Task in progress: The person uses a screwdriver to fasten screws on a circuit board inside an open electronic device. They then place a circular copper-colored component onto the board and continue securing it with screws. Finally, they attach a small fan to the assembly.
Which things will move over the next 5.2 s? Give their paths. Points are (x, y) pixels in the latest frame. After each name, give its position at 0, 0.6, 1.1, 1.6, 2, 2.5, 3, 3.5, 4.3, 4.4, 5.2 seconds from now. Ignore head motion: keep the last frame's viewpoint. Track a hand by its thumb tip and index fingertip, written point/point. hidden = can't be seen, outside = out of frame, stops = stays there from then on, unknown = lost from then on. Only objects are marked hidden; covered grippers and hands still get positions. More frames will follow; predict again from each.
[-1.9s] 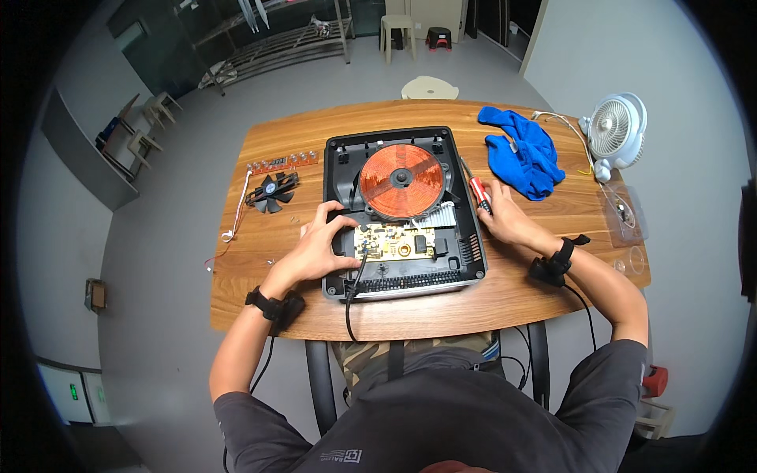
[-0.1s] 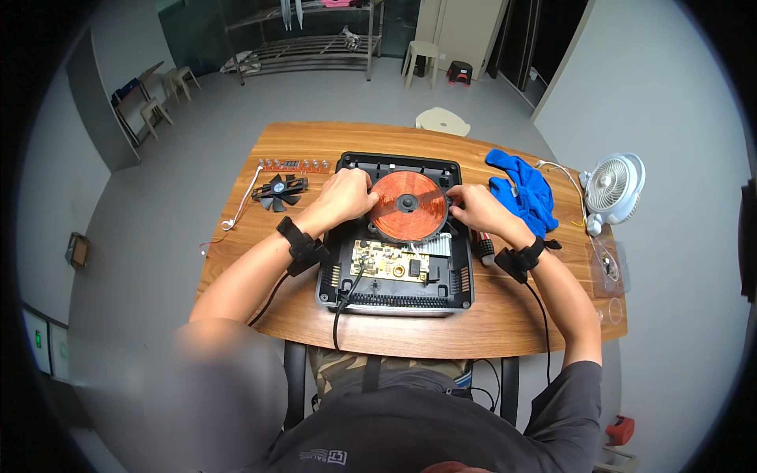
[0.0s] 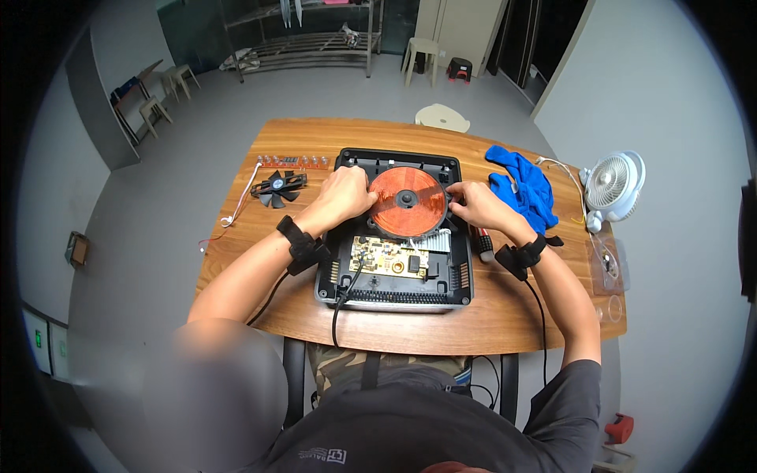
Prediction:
round copper induction coil: (407, 201) (410, 203) (413, 217) (414, 227) (416, 227) (414, 216) (414, 219) (412, 223) (410, 228) stops
left hand: (372, 193)/(361, 186) (378, 197)/(369, 195) (358, 194)/(365, 209) (375, 214)/(373, 209) (368, 233)/(365, 229) (357, 245)/(355, 243) (358, 245)/(358, 242) (358, 249)/(356, 241) (356, 251)/(355, 245) (356, 252)/(355, 246) (367, 235)/(369, 224)
right hand: (454, 204)/(449, 192) (441, 202)/(446, 193) (445, 191)/(443, 199) (444, 196)/(437, 201) (444, 196)/(441, 202) (448, 193)/(448, 201) (445, 196)/(448, 204) (445, 199)/(445, 207) (443, 203)/(439, 210) stops

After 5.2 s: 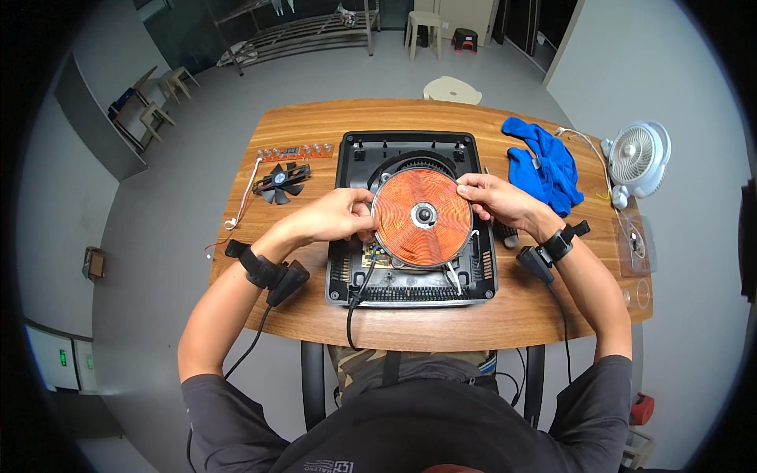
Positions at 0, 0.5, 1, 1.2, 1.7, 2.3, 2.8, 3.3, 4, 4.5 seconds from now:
round copper induction coil: (423, 216) (420, 223) (419, 230) (419, 231) (417, 230) (420, 232) (419, 233) (415, 234) stops
left hand: (379, 227)/(380, 213) (383, 232)/(380, 224) (381, 240)/(378, 228) (381, 242)/(376, 227) (380, 241)/(371, 234) (381, 242)/(377, 229) (379, 243)/(376, 230) (373, 247)/(362, 237) (369, 246)/(353, 240) (369, 247)/(352, 238)
right hand: (457, 187)/(454, 196) (452, 196)/(453, 205) (452, 207)/(455, 213) (452, 213)/(458, 214) (456, 212)/(454, 209) (470, 216)/(460, 205) (468, 223)/(458, 205) (464, 222)/(456, 209) (458, 213)/(447, 202) (456, 213)/(443, 202)

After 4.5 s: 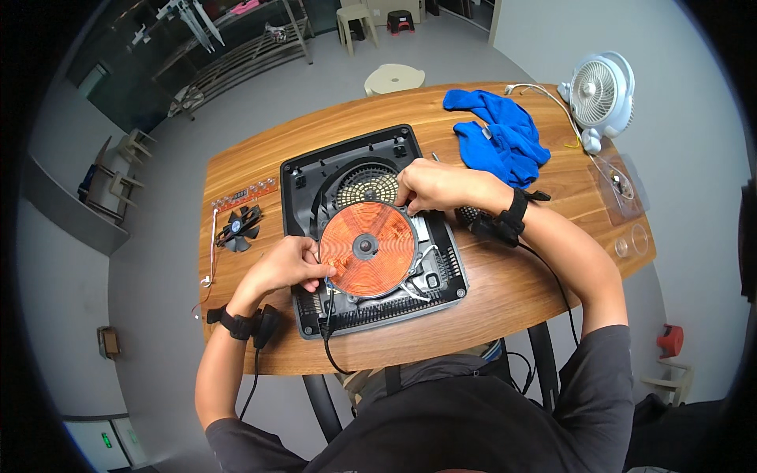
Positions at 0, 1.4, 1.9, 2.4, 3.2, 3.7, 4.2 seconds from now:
stars-and-stripes screwdriver: (464, 213) (464, 213) (464, 213) (456, 196) (460, 159) (393, 255) (400, 257)
small metal screw: hidden (253, 298) (254, 298) (251, 294) (307, 247) (323, 250) (334, 252)
left hand: (333, 271)/(314, 267) (238, 285)/(238, 282) (250, 300)/(247, 295) (248, 291)/(245, 292) (303, 255)/(302, 243) (312, 254)/(316, 245) (329, 256)/(332, 248)
right hand: (412, 211)/(396, 203) (418, 206)/(401, 196) (439, 189)/(424, 168) (460, 196)/(479, 183) (479, 167)/(481, 156) (428, 248)/(427, 218) (433, 252)/(435, 224)

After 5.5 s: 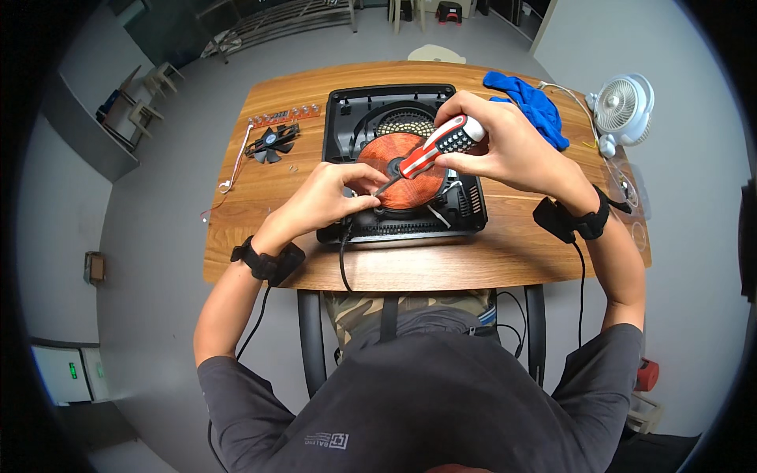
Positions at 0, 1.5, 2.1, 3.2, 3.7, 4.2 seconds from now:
stars-and-stripes screwdriver: (423, 156) (400, 165) (386, 164) (379, 190) (383, 197) (386, 196)
small metal screw: (375, 196) (373, 207) (375, 206) (385, 206) stops
left hand: (376, 203)/(383, 180) (376, 217)/(384, 183) (379, 221)/(384, 191) (369, 225)/(376, 188) stops
right hand: (444, 161)/(443, 128) (415, 169)/(408, 136) (386, 174)/(393, 141) (359, 157)/(380, 150) (362, 167)/(366, 163) (372, 180)/(387, 168)

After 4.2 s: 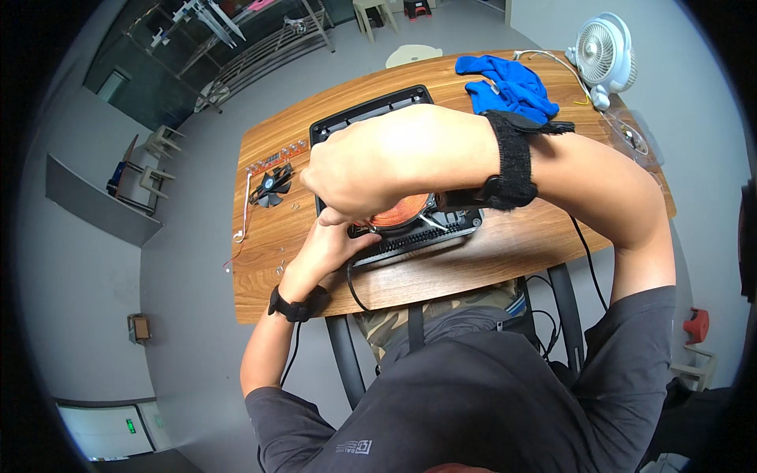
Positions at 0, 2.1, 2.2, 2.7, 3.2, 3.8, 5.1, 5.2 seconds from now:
left hand: (374, 245)/(372, 206) (376, 237)/(364, 200) (380, 235)/(369, 200) (372, 237)/(362, 209) (375, 224)/(363, 204) (375, 235)/(365, 213) (372, 240)/(367, 207) (352, 238)/(347, 212)
right hand: (346, 212)/(361, 194) (346, 218)/(350, 197) (357, 209)/(356, 195) (339, 232)/(340, 213) (327, 280)/(345, 222) (347, 223)/(340, 209) (348, 223)/(350, 203) (344, 230)/(346, 211)

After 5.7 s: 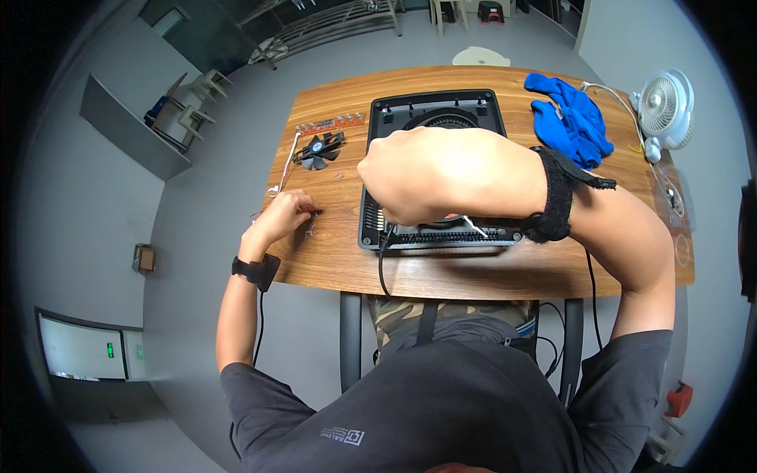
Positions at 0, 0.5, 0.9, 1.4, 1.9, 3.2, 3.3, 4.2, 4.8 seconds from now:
stars-and-stripes screwdriver: hidden hidden hidden (408, 136) (453, 136) (469, 139) (470, 142) (522, 124) (517, 127)
small metal screw: (316, 214) (318, 211) (318, 201) (355, 169) (392, 158) (409, 157) (413, 159) (480, 133) (477, 143)
left hand: (308, 216)/(315, 208) (314, 214)/(317, 208) (314, 205)/(317, 199) (348, 179)/(352, 167) (384, 164)/(386, 157) (400, 166)/(403, 150) (412, 168)/(416, 150) (447, 230)/(470, 176) (447, 230)/(470, 175)
right hand: (406, 197)/(411, 190) (414, 194)/(419, 187) (408, 199)/(411, 185) (414, 141)/(423, 119) (467, 146)/(467, 124) (492, 136)/(486, 132) (492, 141)/(486, 134) (531, 124)/(545, 114) (527, 129)/(536, 109)

